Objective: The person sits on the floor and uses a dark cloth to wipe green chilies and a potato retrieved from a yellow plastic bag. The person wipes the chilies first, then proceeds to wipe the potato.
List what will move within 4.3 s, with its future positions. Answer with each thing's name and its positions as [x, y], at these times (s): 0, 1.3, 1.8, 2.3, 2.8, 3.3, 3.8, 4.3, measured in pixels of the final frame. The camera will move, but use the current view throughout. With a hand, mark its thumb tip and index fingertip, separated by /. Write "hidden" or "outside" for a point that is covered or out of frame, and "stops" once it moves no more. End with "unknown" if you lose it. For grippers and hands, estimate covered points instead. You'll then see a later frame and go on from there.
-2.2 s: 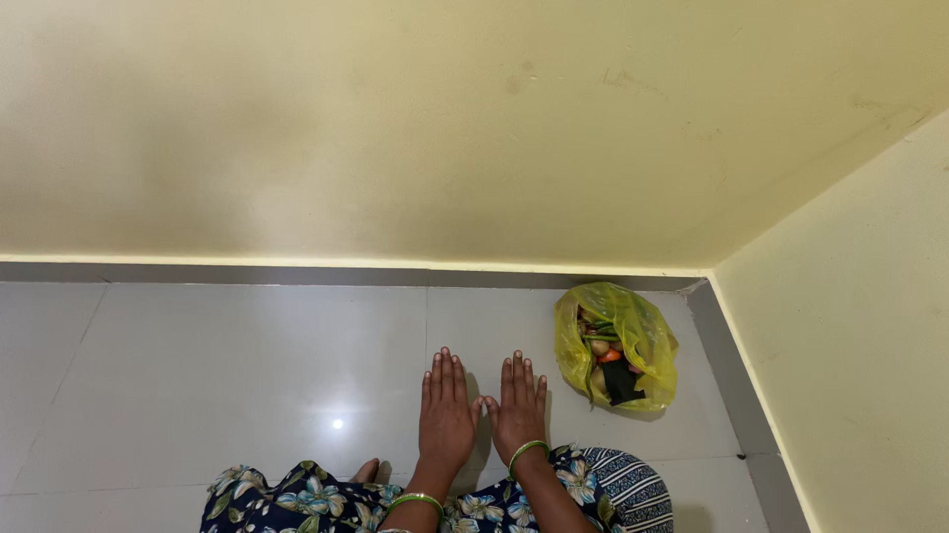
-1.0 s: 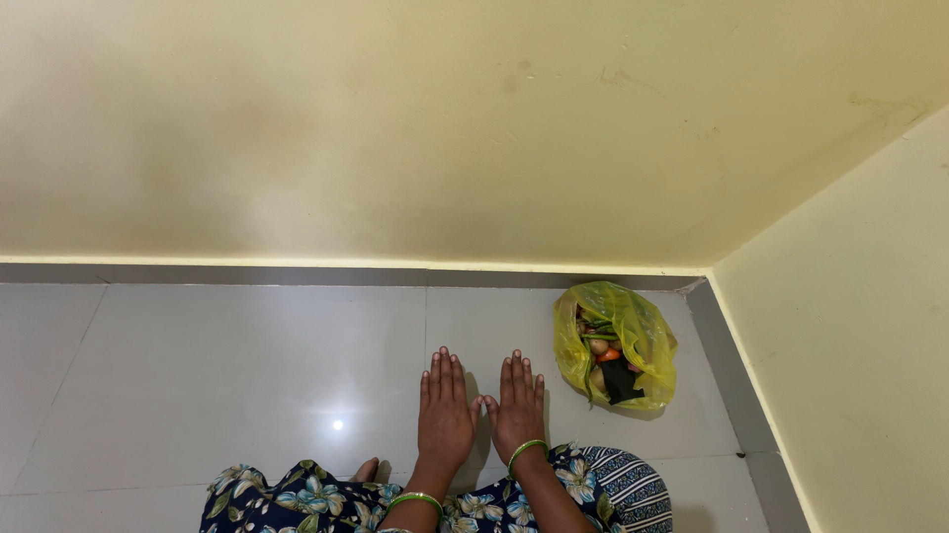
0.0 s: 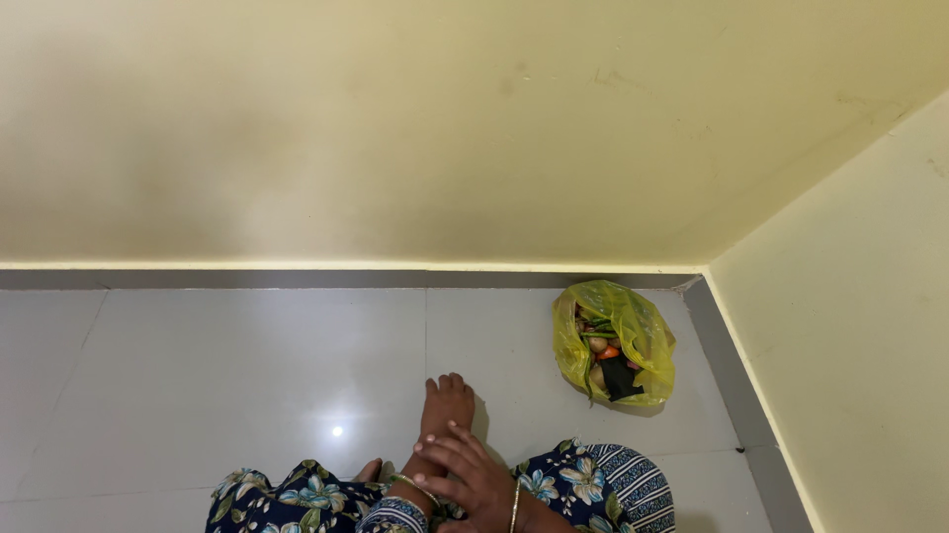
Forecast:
left hand: [459, 405]/[457, 392] [475, 447]/[469, 423] [476, 442]/[470, 419] [479, 444]/[472, 421] [477, 446]/[470, 423] [477, 445]/[470, 422] [477, 443]/[471, 420] [476, 412]/[469, 379]
right hand: [428, 530]/[412, 475] [585, 357]/[590, 347] [581, 356]/[584, 349] [578, 352]/[577, 345] [595, 351]/[590, 323] [600, 350]/[598, 327] [600, 346]/[608, 326] [551, 362]/[565, 348]

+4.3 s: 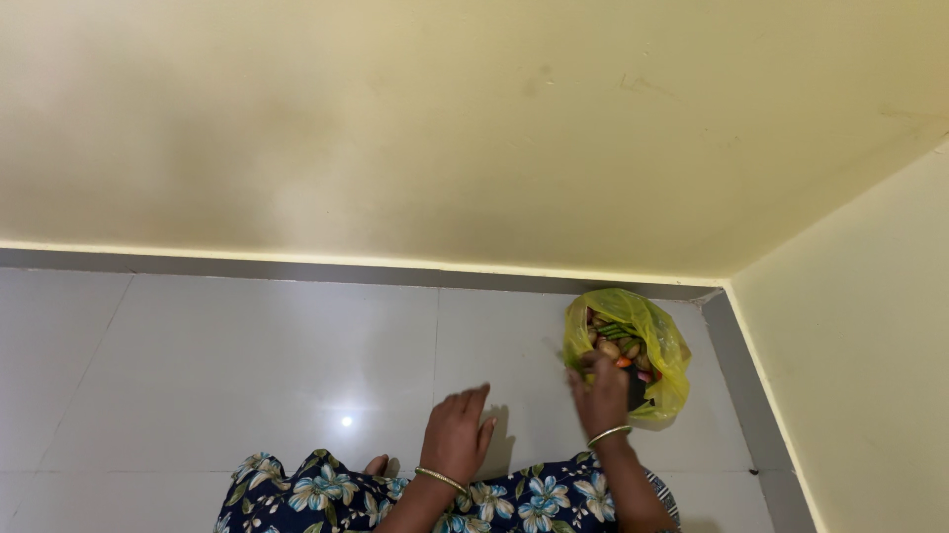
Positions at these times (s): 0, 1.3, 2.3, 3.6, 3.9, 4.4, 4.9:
pair of green chilies: [575, 360] [506, 391] [487, 368] [481, 356] [490, 366] [504, 390] [510, 376]
dark cloth: [635, 391] [635, 391] [621, 381] [555, 401] [534, 404] [510, 409] [508, 408]
left hand: [492, 418]/[486, 385] [480, 408]/[486, 412] [467, 388]/[476, 397] [467, 385]/[479, 390] [476, 391]/[488, 398] [493, 408]/[501, 420] [494, 414]/[498, 434]
right hand: [569, 372]/[585, 360] [552, 387]/[566, 356] [623, 381]/[628, 371] [556, 394]/[566, 376] [539, 394]/[539, 382] [511, 404]/[508, 396] [502, 406]/[502, 402]

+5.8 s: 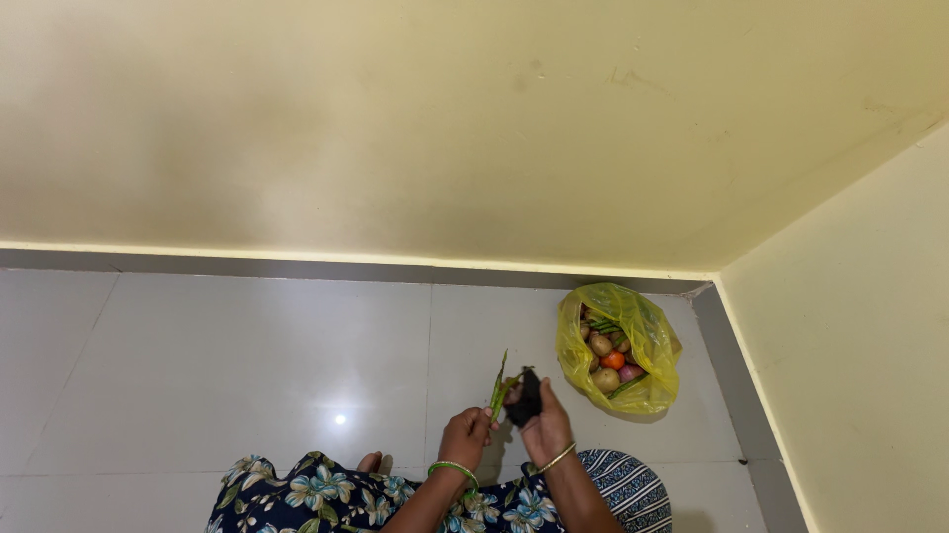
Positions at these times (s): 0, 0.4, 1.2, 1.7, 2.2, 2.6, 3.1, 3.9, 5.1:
pair of green chilies: [498, 392] [487, 375] [508, 374] [517, 409] [504, 380] [497, 377] [522, 399] [503, 388] [523, 402]
dark cloth: [525, 397] [490, 403] [499, 403] [541, 386] [550, 382] [492, 404] [522, 391] [506, 395] [538, 380]
left hand: [490, 408]/[497, 428] [477, 413]/[488, 420] [488, 427]/[495, 427] [506, 429]/[511, 438] [496, 413]/[502, 423] [484, 427]/[494, 418] [507, 431]/[506, 438] [497, 419]/[501, 430] [508, 431]/[511, 441]
right hand: [548, 376]/[521, 374] [499, 398]/[480, 394] [504, 393]/[487, 393] [552, 372]/[539, 371] [568, 370]/[548, 367] [494, 397]/[477, 401] [529, 377]/[513, 381] [512, 389]/[494, 388] [543, 370]/[529, 373]

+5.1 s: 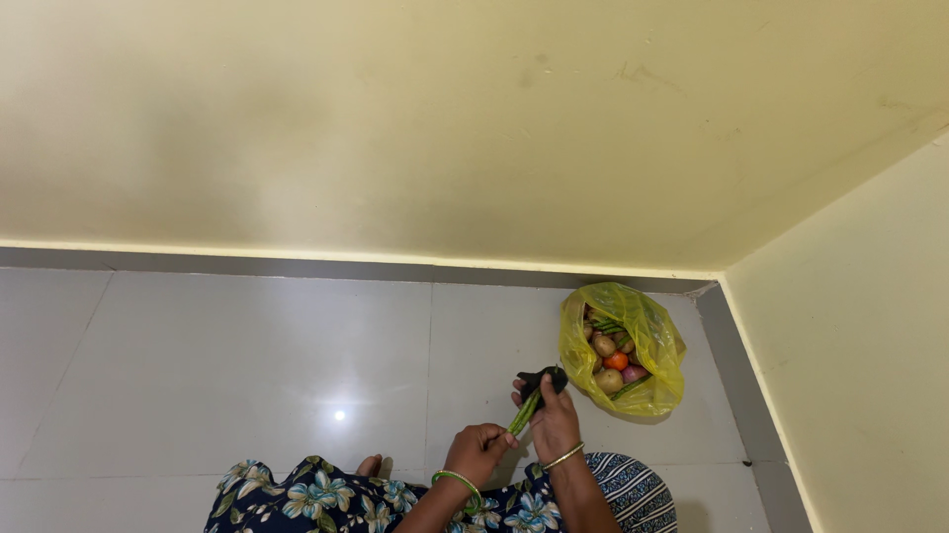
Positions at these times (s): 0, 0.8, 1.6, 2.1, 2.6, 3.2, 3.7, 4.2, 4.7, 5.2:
pair of green chilies: [526, 407] [505, 389] [498, 380] [506, 378] [521, 408] [502, 388] [512, 390] [517, 401] [493, 377] [502, 381]
dark cloth: [541, 385] [550, 392] [499, 395] [499, 403] [568, 386] [507, 400] [512, 404] [614, 387] [817, 455] [569, 407]
left hand: [510, 437]/[514, 447] [495, 424]/[501, 430] [492, 417]/[497, 426] [495, 426]/[496, 433] [504, 439]/[505, 445] [495, 422]/[500, 432] [501, 427]/[502, 438] [502, 431]/[505, 440] [487, 412]/[496, 421] [493, 407]/[504, 425]
right hand: [547, 375]/[532, 377] [554, 378]/[541, 380] [515, 391]/[487, 383] [499, 400]/[487, 397] [582, 372]/[571, 365] [518, 390]/[491, 396] [513, 394]/[496, 400] [639, 378]/[622, 369] [865, 461]/[832, 443] [594, 395]/[563, 391]

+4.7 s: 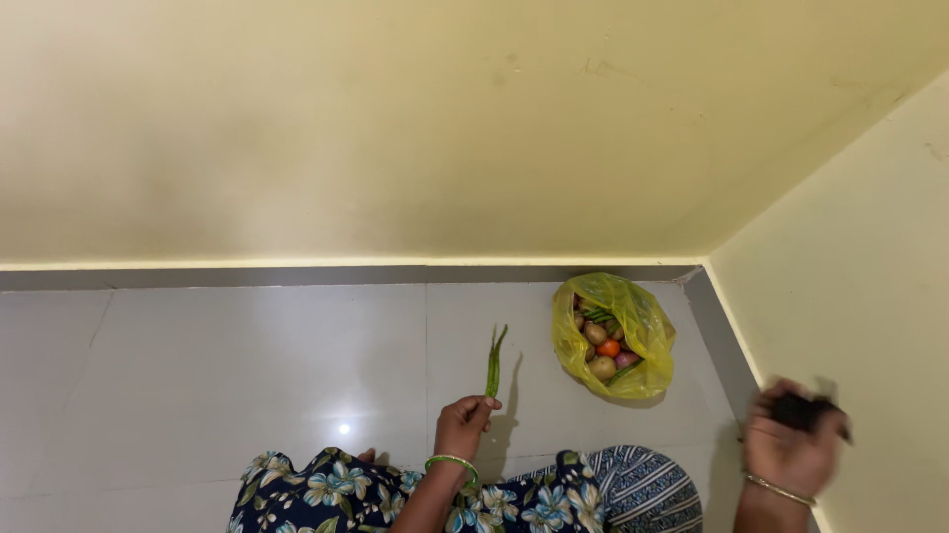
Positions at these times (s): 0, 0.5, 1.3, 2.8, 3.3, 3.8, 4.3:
pair of green chilies: [494, 366] [503, 369] [527, 394] [515, 389] [503, 379] [517, 386] [531, 395]
dark cloth: [805, 415] [569, 390] [543, 377] [563, 372] [518, 393] [524, 391] [555, 376]
left hand: [491, 400]/[500, 408] [497, 395]/[508, 412] [515, 421]/[519, 438] [507, 417]/[514, 431] [499, 408]/[506, 424] [509, 417]/[514, 434] [514, 421]/[520, 436]
right hand: [849, 416]/[818, 403] [592, 376]/[563, 375] [547, 360]/[535, 363] [570, 358]/[560, 355] [513, 379]/[498, 390] [519, 379]/[505, 385] [557, 362]/[548, 362]

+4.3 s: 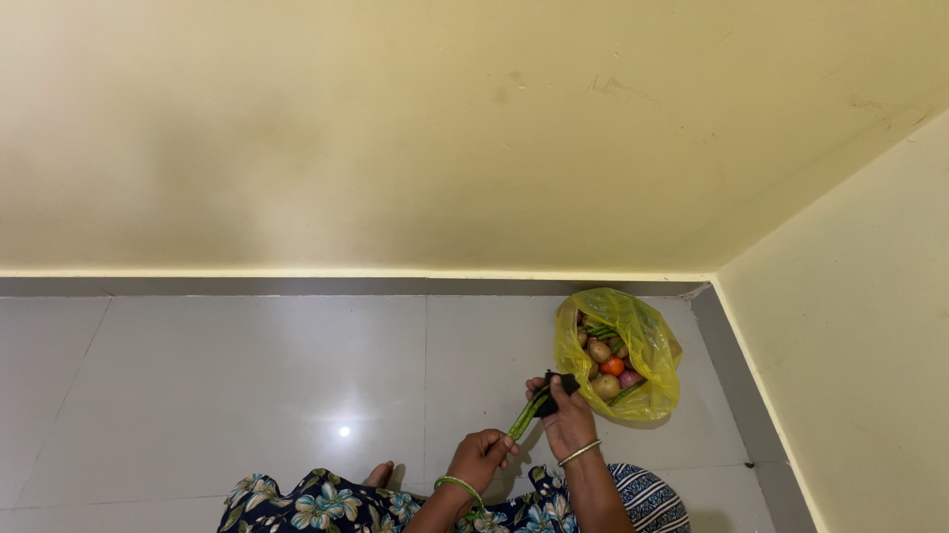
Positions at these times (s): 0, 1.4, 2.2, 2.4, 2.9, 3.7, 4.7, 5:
pair of green chilies: [528, 412] [516, 406] [518, 421] [460, 350] [404, 358] [402, 366] stops
dark cloth: [553, 392] [519, 409] [574, 397] [581, 396] [559, 402] [528, 408] [500, 413] [489, 420]
left hand: [509, 438]/[515, 454] [506, 440]/[509, 454] [493, 447]/[495, 453] [449, 381]/[454, 385] [400, 383]/[398, 391] [397, 390]/[392, 405] [502, 426]/[494, 402] [490, 420]/[479, 412]
right hand: [556, 378]/[547, 378] [519, 394]/[504, 405] [589, 378]/[577, 378] [601, 378]/[587, 376] [570, 379]/[559, 380] [525, 400]/[525, 391] [497, 432]/[489, 401] [486, 436]/[484, 406]

